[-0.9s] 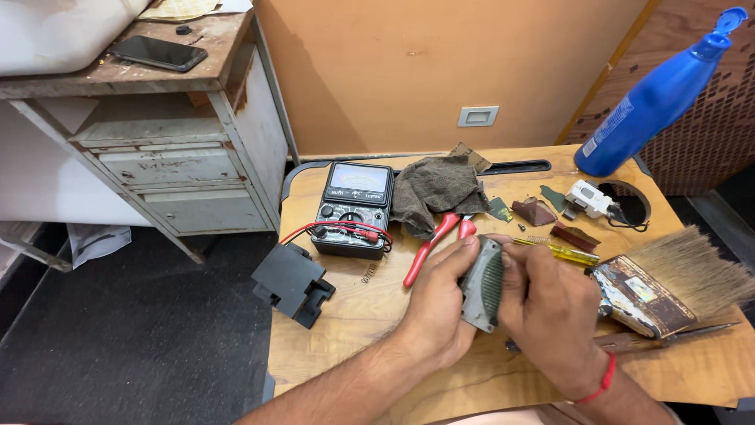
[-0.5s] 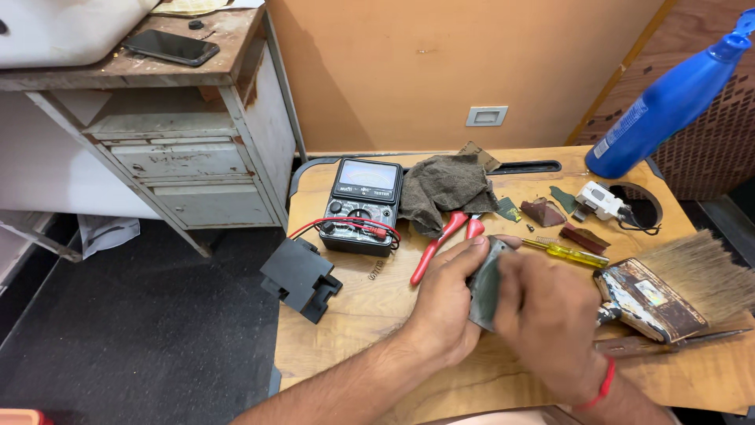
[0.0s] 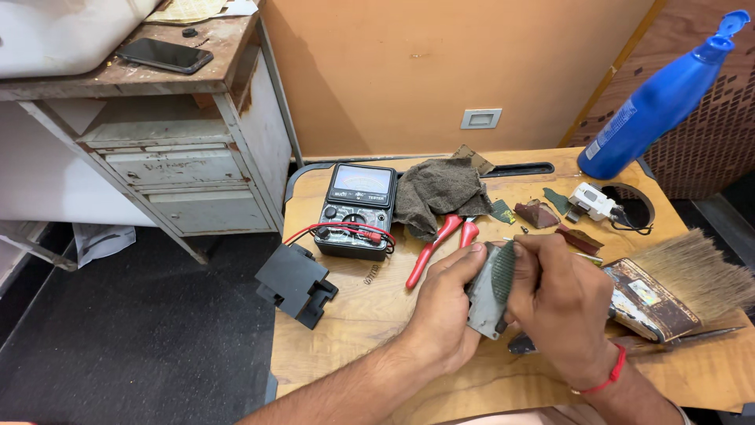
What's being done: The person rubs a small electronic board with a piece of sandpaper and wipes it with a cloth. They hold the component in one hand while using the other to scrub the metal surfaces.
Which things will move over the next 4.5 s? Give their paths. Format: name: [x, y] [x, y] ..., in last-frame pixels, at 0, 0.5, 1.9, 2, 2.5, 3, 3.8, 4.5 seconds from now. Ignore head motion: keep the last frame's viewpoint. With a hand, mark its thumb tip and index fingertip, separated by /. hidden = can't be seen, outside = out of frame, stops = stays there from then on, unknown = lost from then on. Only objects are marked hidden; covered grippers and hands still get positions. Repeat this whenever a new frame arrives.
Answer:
green sandpaper piece: [503, 274] [485, 303] [503, 272] [482, 302] [498, 276] [488, 299] [493, 279] [533, 240]
left hand: [476, 245]/[509, 252] [472, 244]/[505, 244] [468, 240]/[516, 249] [455, 240]/[507, 248] [462, 243]/[506, 246] [475, 250]/[506, 253] [468, 251]/[497, 258] [469, 245]/[500, 246]
right hand: [514, 256]/[518, 254] [500, 271]/[499, 262] [517, 252]/[515, 243] [507, 264]/[507, 252] [518, 251]/[522, 241] [511, 262]/[513, 252] [509, 252]/[513, 241] [547, 212]/[551, 206]

